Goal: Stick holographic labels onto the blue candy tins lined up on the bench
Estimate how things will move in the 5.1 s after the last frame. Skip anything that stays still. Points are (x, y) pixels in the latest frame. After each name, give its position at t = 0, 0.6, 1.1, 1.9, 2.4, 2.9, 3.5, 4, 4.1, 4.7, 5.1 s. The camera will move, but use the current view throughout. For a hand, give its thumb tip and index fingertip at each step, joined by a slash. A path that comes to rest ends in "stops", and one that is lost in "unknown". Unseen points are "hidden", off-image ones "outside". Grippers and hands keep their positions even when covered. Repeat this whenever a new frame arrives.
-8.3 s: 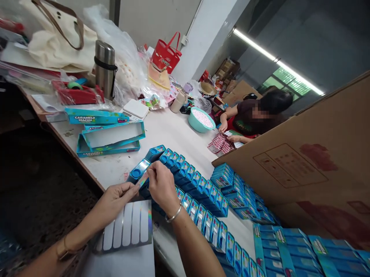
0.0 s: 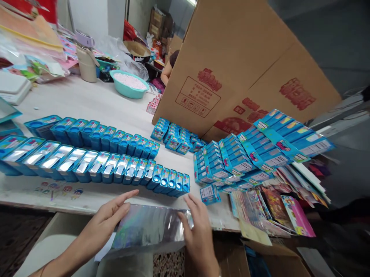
holographic label sheet: (150, 229) (139, 230) (143, 224) (164, 209) (163, 207) (161, 219) (169, 231) (168, 221) (165, 219) (172, 211) (170, 211)
holographic label strip: hidden hidden (134, 204) (157, 179) (156, 177) stops
holographic label strip: hidden hidden hidden hidden hidden hidden hidden (170, 199) (174, 198) (165, 183) (164, 180)
left hand: (136, 201)/(140, 193) (132, 200)/(137, 188) (138, 193)/(144, 191) (161, 183)/(158, 197) (159, 183)/(158, 195) unknown
right hand: (182, 213)/(183, 198) (139, 213)/(130, 205) (143, 215)/(136, 217) (161, 170)/(160, 170) (158, 170)/(159, 169) (165, 187)/(163, 181) (168, 205)/(164, 202) (176, 201)/(171, 203) (177, 195)/(174, 199) (168, 174)/(168, 175) (165, 173)/(166, 169)

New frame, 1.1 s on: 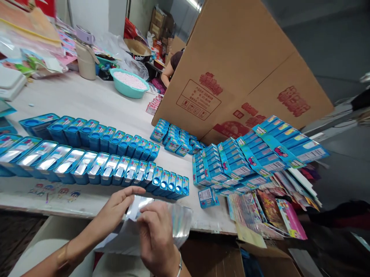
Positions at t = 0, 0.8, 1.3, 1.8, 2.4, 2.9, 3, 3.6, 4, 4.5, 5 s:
holographic label sheet: (145, 229) (164, 213) (163, 211) (162, 224) (169, 236) (168, 225) (165, 223) (172, 215) (170, 215) (171, 224) (174, 233)
holographic label strip: (135, 209) (157, 182) (156, 180) stops
holographic label strip: hidden hidden hidden hidden hidden (170, 203) (174, 203) (165, 186) (164, 183) stops
left hand: (139, 196)/(145, 194) (161, 187)/(157, 200) (159, 186)/(157, 198) unknown
right hand: (145, 220)/(138, 223) (162, 173)/(161, 173) (159, 172)/(159, 171) (166, 191)/(164, 185) (169, 209)/(165, 206) (176, 205)/(172, 207) (178, 199)/(175, 203) (168, 177)/(168, 178) (165, 176)/(166, 172) (180, 203)/(176, 199) (180, 218)/(176, 212)

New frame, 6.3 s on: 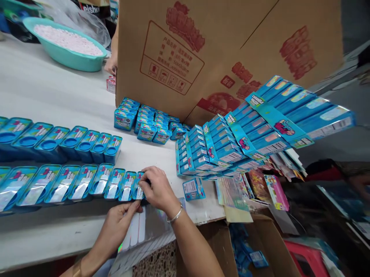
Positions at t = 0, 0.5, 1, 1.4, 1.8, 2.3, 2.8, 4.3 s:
holographic label sheet: (147, 229) (146, 245) outside (139, 268) (139, 265) (151, 265) (149, 273) (163, 254)
holographic label strip: hidden hidden hidden hidden hidden hidden (152, 248) (155, 211)
left hand: (142, 202)/(142, 212) (141, 216)/(138, 218) (145, 246)/(146, 235) (144, 239)/(143, 229) (143, 236)/(142, 229) (145, 223)/(147, 220) (157, 236)/(145, 246) (145, 223)/(162, 216)
right hand: (141, 183)/(141, 182) (156, 179)/(151, 172) (153, 249)/(148, 236) (153, 245)/(148, 235) (154, 243)/(147, 239) (168, 233)/(162, 237) (157, 249)/(150, 245) (158, 192)/(159, 196)

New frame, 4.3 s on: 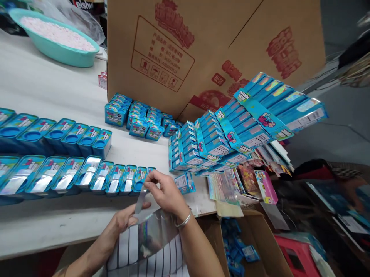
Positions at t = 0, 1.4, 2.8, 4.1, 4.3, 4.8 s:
holographic label sheet: (147, 242) hidden outside (159, 244) (158, 236) (158, 228)
holographic label strip: (140, 200) (140, 183) stops
holographic label strip: hidden hidden (139, 264) (153, 195) (151, 189) (150, 183)
right hand: (146, 184)/(146, 187) (139, 175)/(139, 165) (153, 255)/(146, 243) (156, 182)/(154, 184) (154, 177)/(152, 178) (151, 176)/(151, 174)

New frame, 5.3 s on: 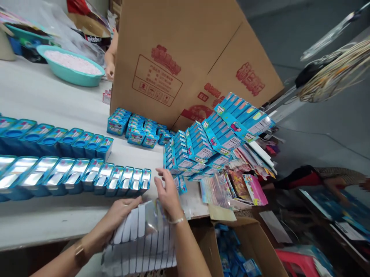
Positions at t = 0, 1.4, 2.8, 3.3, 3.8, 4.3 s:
holographic label sheet: (143, 235) outside hidden outside outside hidden
left hand: (143, 195)/(146, 206) outside unknown
right hand: (155, 179)/(152, 172) outside outside outside outside outside

